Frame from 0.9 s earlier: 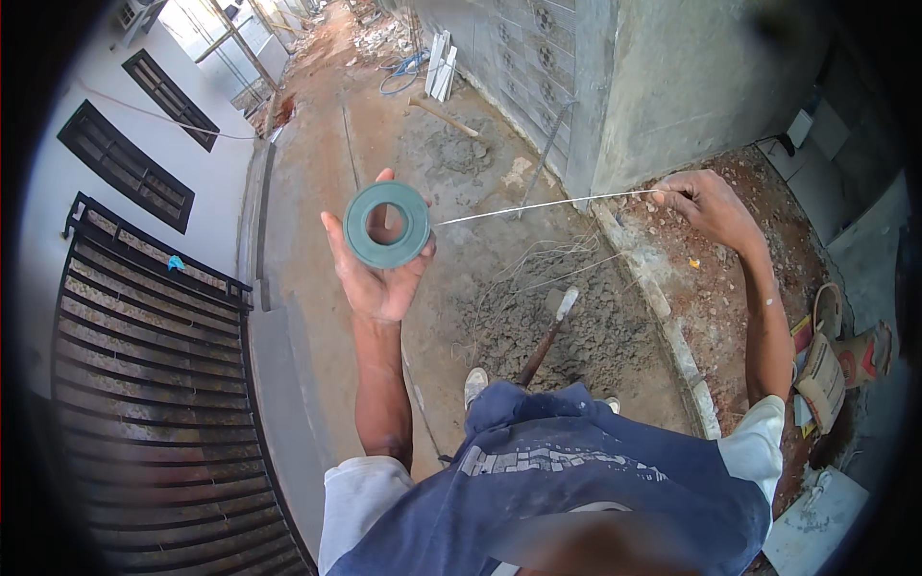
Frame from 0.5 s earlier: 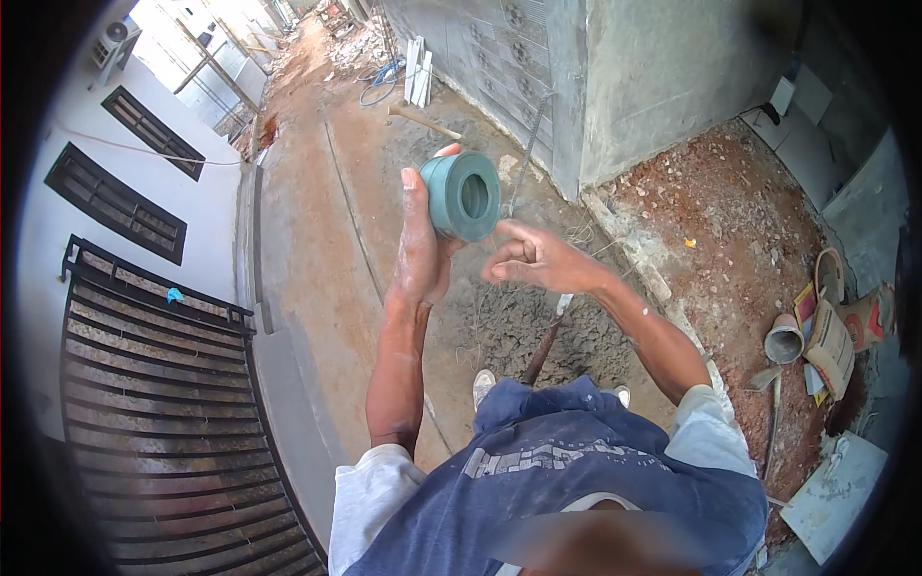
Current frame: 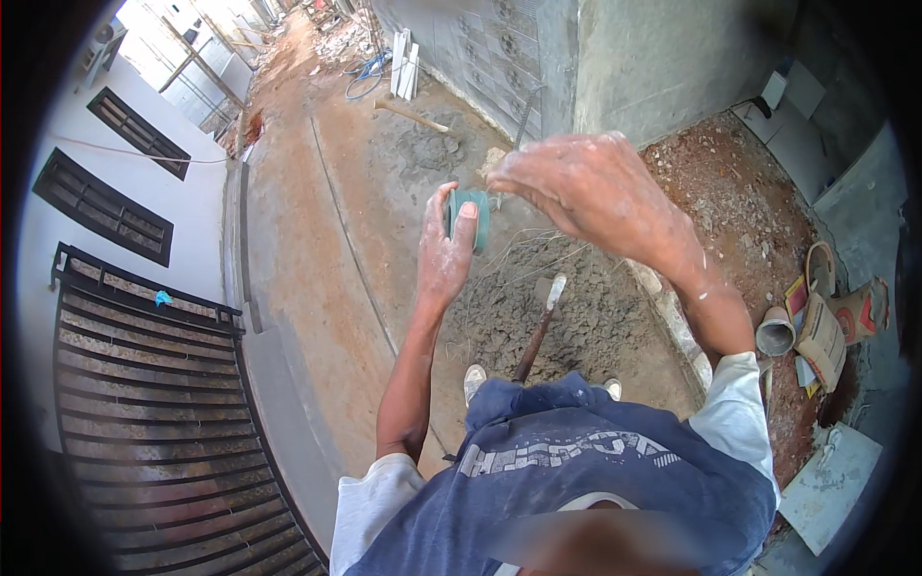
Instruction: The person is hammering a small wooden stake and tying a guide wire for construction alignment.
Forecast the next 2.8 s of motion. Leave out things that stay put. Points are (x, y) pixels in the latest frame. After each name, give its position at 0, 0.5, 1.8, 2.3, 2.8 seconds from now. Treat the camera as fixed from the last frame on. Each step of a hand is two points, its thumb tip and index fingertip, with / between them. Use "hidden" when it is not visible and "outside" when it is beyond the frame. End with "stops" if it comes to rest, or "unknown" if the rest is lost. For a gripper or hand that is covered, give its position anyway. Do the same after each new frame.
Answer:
green plastic spool: (470, 222) (460, 208) (454, 339) (358, 308) (443, 342)
thin white guide string: (493, 202) (480, 261) (443, 296) (439, 306) (436, 316)
left hand: (468, 203)/(449, 186) (435, 191)/(445, 182) (416, 321)/(423, 298) (331, 307)/(350, 296) (404, 329)/(427, 312)
right hand: (515, 188)/(514, 173) (499, 285)/(494, 283) (440, 360)/(439, 356) (448, 337)/(446, 332) (449, 303)/(446, 299)

